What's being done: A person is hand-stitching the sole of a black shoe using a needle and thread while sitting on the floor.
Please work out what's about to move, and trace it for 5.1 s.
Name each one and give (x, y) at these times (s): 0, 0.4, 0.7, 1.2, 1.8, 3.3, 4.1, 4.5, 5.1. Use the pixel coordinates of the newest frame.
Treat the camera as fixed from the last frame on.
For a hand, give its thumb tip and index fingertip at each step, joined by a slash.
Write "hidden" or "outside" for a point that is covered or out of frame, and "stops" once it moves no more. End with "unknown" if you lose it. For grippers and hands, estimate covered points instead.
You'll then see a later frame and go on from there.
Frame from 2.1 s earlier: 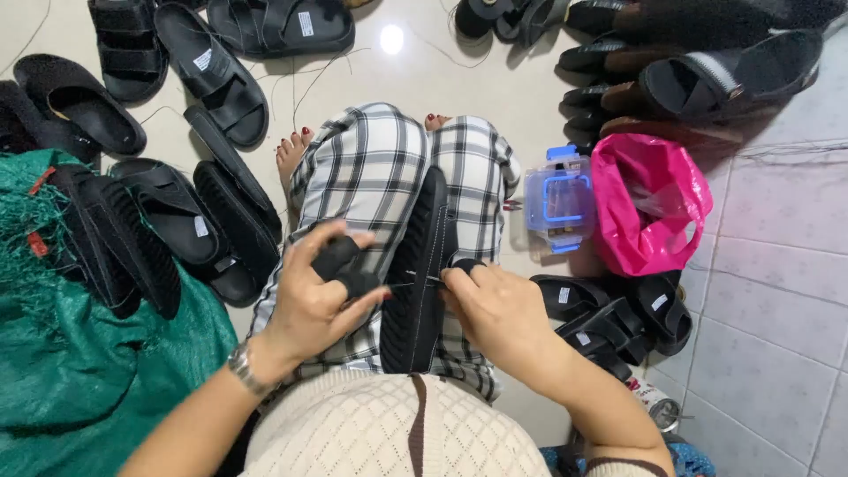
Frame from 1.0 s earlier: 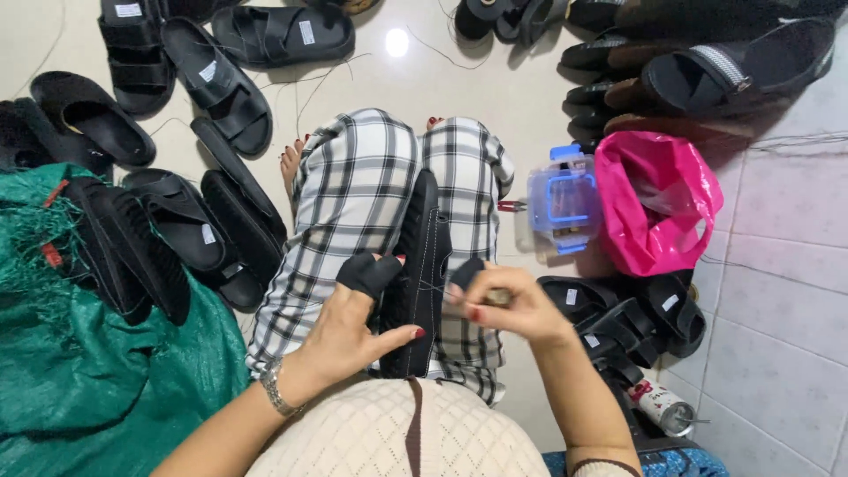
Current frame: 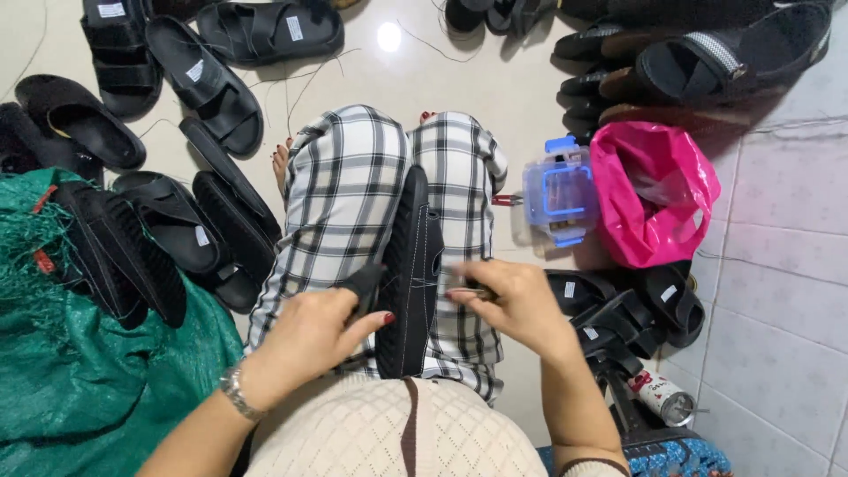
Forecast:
black sandal with white stitching: (408, 272) (408, 272) (408, 272) (409, 271) (406, 268) (399, 227) (393, 233) (390, 218) (390, 233)
stitching awl: (474, 293) (502, 253) (483, 236) (446, 273) (447, 268) (440, 272) (449, 267) (427, 246) (418, 231)
thin sewing thread: (424, 280) (433, 273) (424, 267) (395, 273) (397, 270) hidden hidden hidden (385, 230)
left hand: (380, 316)/(347, 321) (377, 316)/(347, 321) (334, 379)/(290, 402) (371, 305)/(362, 206) (397, 319)/(403, 213) (383, 287)/(396, 225) (371, 285)/(374, 243) (346, 288)/(363, 279) (379, 242)/(375, 227)
right hand: (455, 297)/(454, 271) (471, 258)/(466, 266) (450, 231)/(454, 236) (461, 286)/(430, 258) (461, 281)/(428, 258) (461, 287)/(423, 268) (460, 286)/(434, 267) (446, 269)/(425, 234) (434, 237)/(417, 226)

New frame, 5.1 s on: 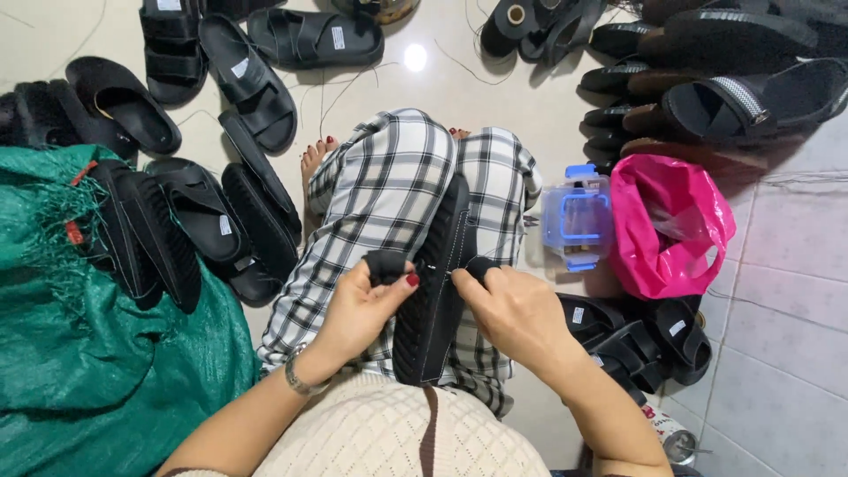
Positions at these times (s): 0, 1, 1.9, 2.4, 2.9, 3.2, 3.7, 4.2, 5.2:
black sandal with white stitching: (437, 281) (443, 305) (451, 292) (451, 292) (451, 292) (451, 292) (446, 278) (433, 277) (436, 280)
stitching awl: (457, 276) (507, 305) (695, 256) (492, 274) (524, 276) (518, 255) (483, 277) (482, 273) (469, 273)
thin sewing thread: (421, 269) hidden hidden (454, 259) (455, 289) (456, 277) (426, 276) (420, 275) hidden
left hand: (415, 281)/(410, 265) (434, 333)/(424, 273) (316, 215)/(311, 225) (407, 276)/(374, 279) (432, 300)/(387, 312) (400, 337)/(360, 355) (410, 311)/(428, 207) (413, 312)/(434, 211) (418, 314)/(405, 304)
right hand: (472, 283)/(456, 270) (488, 320)/(491, 321) (697, 237)/(700, 236) (472, 275)/(482, 244) (496, 268)/(484, 272) (483, 248)/(485, 246) (489, 297)/(463, 265) (491, 291)/(457, 261) (477, 278)/(484, 270)

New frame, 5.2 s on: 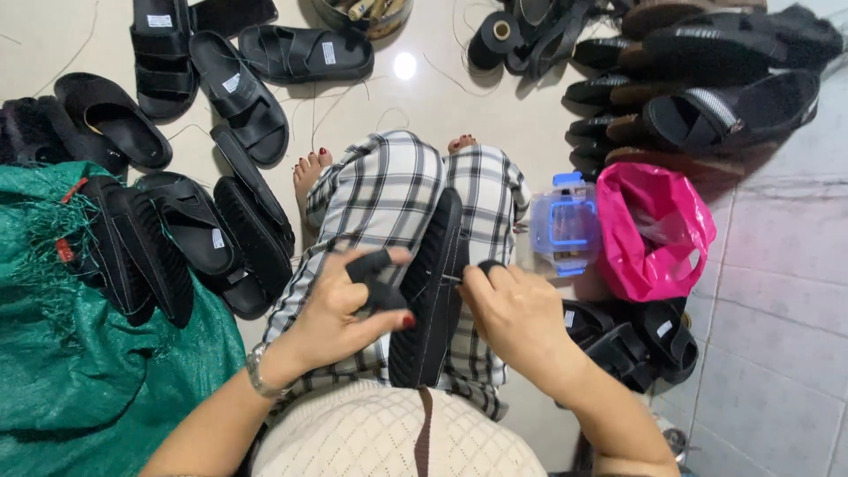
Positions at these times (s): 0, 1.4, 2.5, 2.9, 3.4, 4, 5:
stitching awl: (461, 281) (533, 334) (477, 304) (635, 307) (512, 309) (493, 262) (482, 275)
thin sewing thread: hidden (429, 288) (447, 278) (446, 275) (453, 286) (445, 278) (424, 278)
left hand: (413, 322)/(401, 313) (400, 320)/(376, 245) (430, 301)/(413, 286) (285, 223)/(252, 229) (390, 353)/(400, 346) (414, 317)/(377, 339) (419, 315)/(429, 214)
right hand: (469, 286)/(475, 278) (493, 351)/(507, 291) (489, 296)/(473, 276) (613, 278)/(615, 273) (482, 308)/(482, 306) (468, 236)/(461, 252) (489, 289)/(458, 268)

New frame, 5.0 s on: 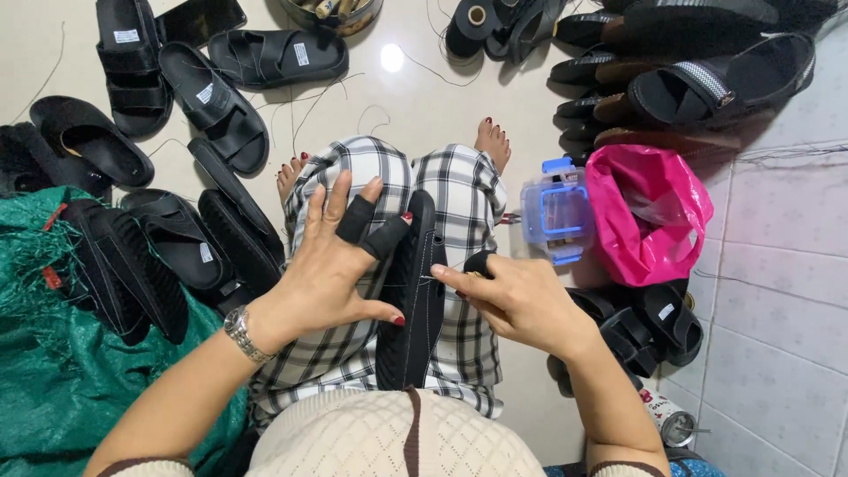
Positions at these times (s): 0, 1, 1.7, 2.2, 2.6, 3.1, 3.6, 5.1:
stitching awl: (461, 277) (446, 277) (443, 290) (527, 319) (483, 307) (469, 287) (467, 303) (456, 295)
thin sewing thread: (404, 284) (399, 282) (406, 285) (437, 289) (434, 282) (434, 281) (435, 279) (437, 274)
left hand: (402, 320)/(403, 218) (391, 290)/(362, 278) (421, 321)/(383, 300) (428, 319)/(394, 255) (422, 323)/(394, 241) (404, 299)/(400, 267) (387, 292)/(392, 270) (390, 293)/(396, 272)
right hand: (469, 290)/(436, 272) (453, 289)/(445, 274) (475, 322)/(436, 283) (556, 359)/(509, 294) (453, 304)/(459, 279) (485, 274)/(471, 257) (480, 269)/(457, 263) (467, 288)/(461, 263)

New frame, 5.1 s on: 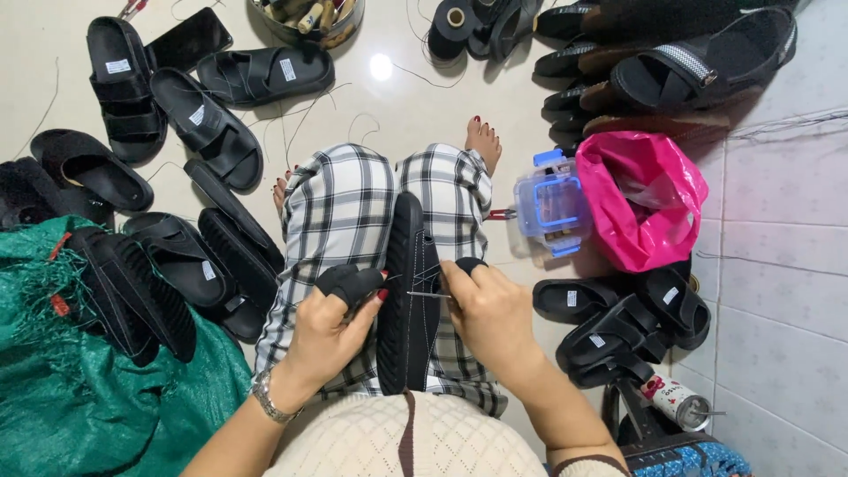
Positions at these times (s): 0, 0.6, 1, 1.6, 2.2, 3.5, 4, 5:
black sandal with white stitching: (407, 293) (407, 293) (407, 293) (407, 293) (413, 272) (390, 293) (391, 298) (399, 289)
stitching awl: (443, 295) (472, 292) (488, 281) (422, 274) (417, 232) (445, 288) (448, 296) (426, 284)
thin sewing thread: (421, 276) (416, 278) (420, 291) (398, 297) hidden hidden hidden hidden
left hand: (376, 297)/(380, 276) (370, 305)/(346, 321) (388, 315)/(393, 267) (383, 330)/(359, 359) (417, 350)/(391, 315) (385, 322)/(388, 226) (391, 326)/(391, 237) (374, 323)/(392, 308)
right hand: (453, 288)/(445, 263) (441, 301)/(445, 236) (462, 293)/(460, 298) (403, 251)/(410, 263) (406, 228)/(434, 158) (447, 298)/(414, 278) (466, 321)/(417, 281) (430, 294)/(431, 281)

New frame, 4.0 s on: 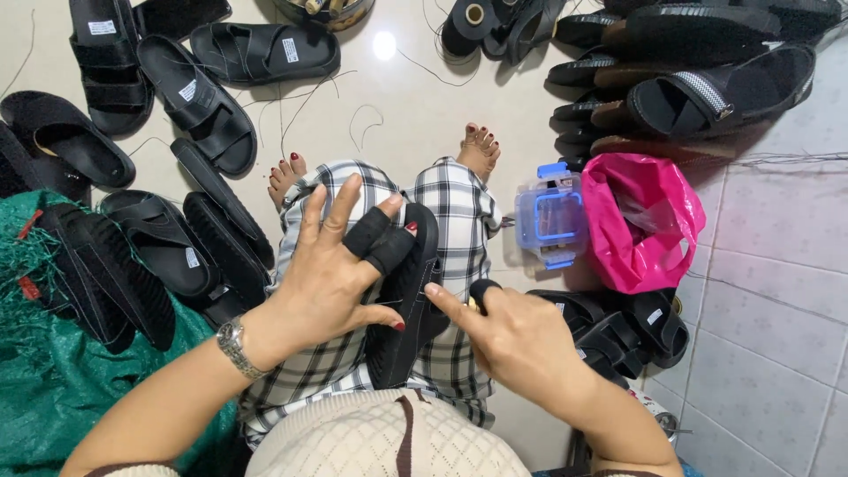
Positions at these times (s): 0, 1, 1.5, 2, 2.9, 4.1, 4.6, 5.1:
black sandal with white stitching: (404, 297) (413, 289) (416, 287) (411, 288) (410, 294) (418, 286) stops
stitching awl: (464, 301) (442, 286) (527, 334) (462, 289) (440, 290) (495, 306) (623, 285) (506, 283)
thin sewing thread: hidden hidden hidden (400, 286) hidden (435, 282) (430, 278) (438, 288)
left hand: (400, 324)/(410, 234) (386, 321)/(404, 307) (412, 318)/(391, 317) (386, 315)/(378, 204) (391, 317)/(404, 298) (389, 290)/(392, 271) (222, 249)/(195, 264) (413, 318)/(424, 256)
right hand: (478, 327)/(434, 283) (445, 297)/(448, 283) (544, 356)/(499, 305) (478, 303)/(440, 273) (446, 295)/(435, 273) (499, 314)/(482, 292) (614, 258)/(615, 227) (483, 291)/(480, 298)

